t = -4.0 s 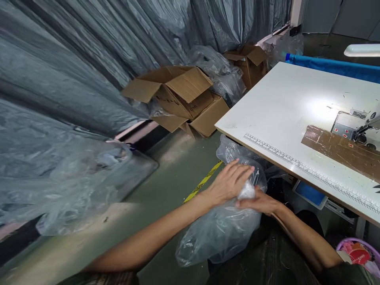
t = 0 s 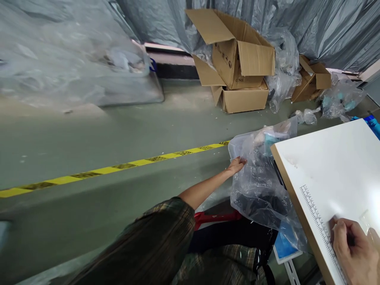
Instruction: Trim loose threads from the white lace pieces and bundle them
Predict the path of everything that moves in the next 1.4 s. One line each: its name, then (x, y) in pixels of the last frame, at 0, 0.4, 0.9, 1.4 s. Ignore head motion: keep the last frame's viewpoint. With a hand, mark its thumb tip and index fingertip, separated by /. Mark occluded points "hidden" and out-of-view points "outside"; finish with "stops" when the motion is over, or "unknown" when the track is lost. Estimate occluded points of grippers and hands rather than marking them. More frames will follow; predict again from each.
clear plastic bag with light blue paper: (264, 174) (242, 185) (233, 185) (231, 184)
left hand: (247, 161)/(244, 163) (201, 171)/(194, 172) (258, 232)/(255, 194) (246, 225)/(243, 220)
right hand: (335, 222)/(333, 227) (336, 215)/(333, 216) (267, 251)/(275, 226) (248, 232)/(258, 214)

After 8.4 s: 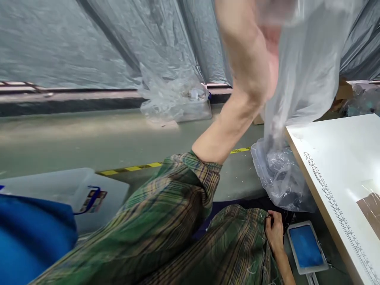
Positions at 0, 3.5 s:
right hand: (270, 216)/(267, 212) (258, 174)/(260, 162)

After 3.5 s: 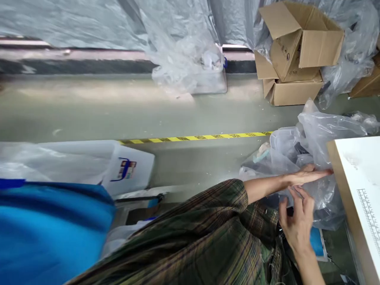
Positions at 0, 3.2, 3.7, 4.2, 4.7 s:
clear plastic bag with light blue paper: (258, 165) (259, 229) (279, 243) (303, 259) (328, 276)
white lace bundle with cardboard: hidden (265, 206) outside outside outside
right hand: (286, 197)/(290, 183) (300, 209)/(287, 209) unknown

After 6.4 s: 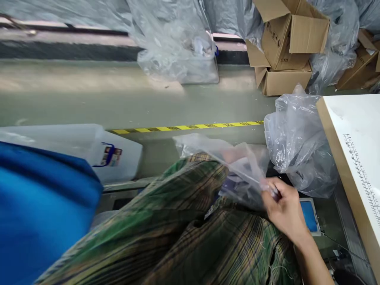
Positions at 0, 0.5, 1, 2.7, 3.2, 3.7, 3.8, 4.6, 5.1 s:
clear plastic bag with light blue paper: (229, 168) (251, 169) (269, 170) hidden hidden (297, 148) stops

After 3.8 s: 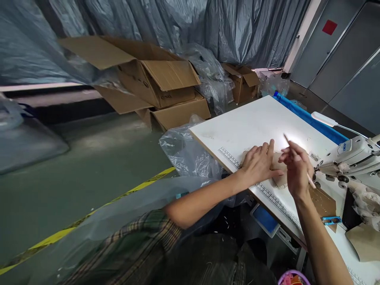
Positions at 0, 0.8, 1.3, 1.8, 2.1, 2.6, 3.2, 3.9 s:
white lace bundle with cardboard: (276, 166) (270, 159) stops
pencil: (299, 161) (289, 190) (298, 186) (302, 185) (304, 181) (306, 182) (287, 185) (282, 189)
left hand: (283, 171)/(274, 142) (264, 160)/(263, 150) (264, 161)/(262, 151) (264, 160)/(261, 150) (264, 160)/(262, 151) (264, 160)/(261, 150) (254, 147)/(257, 146) (252, 149)/(256, 155)
right hand: (296, 156)/(287, 154) (275, 165)/(270, 165) (285, 165)/(278, 166) (288, 165)/(282, 165) (287, 165)/(281, 169) (289, 165)/(283, 168) (271, 163)/(264, 163) (266, 165)/(259, 169)

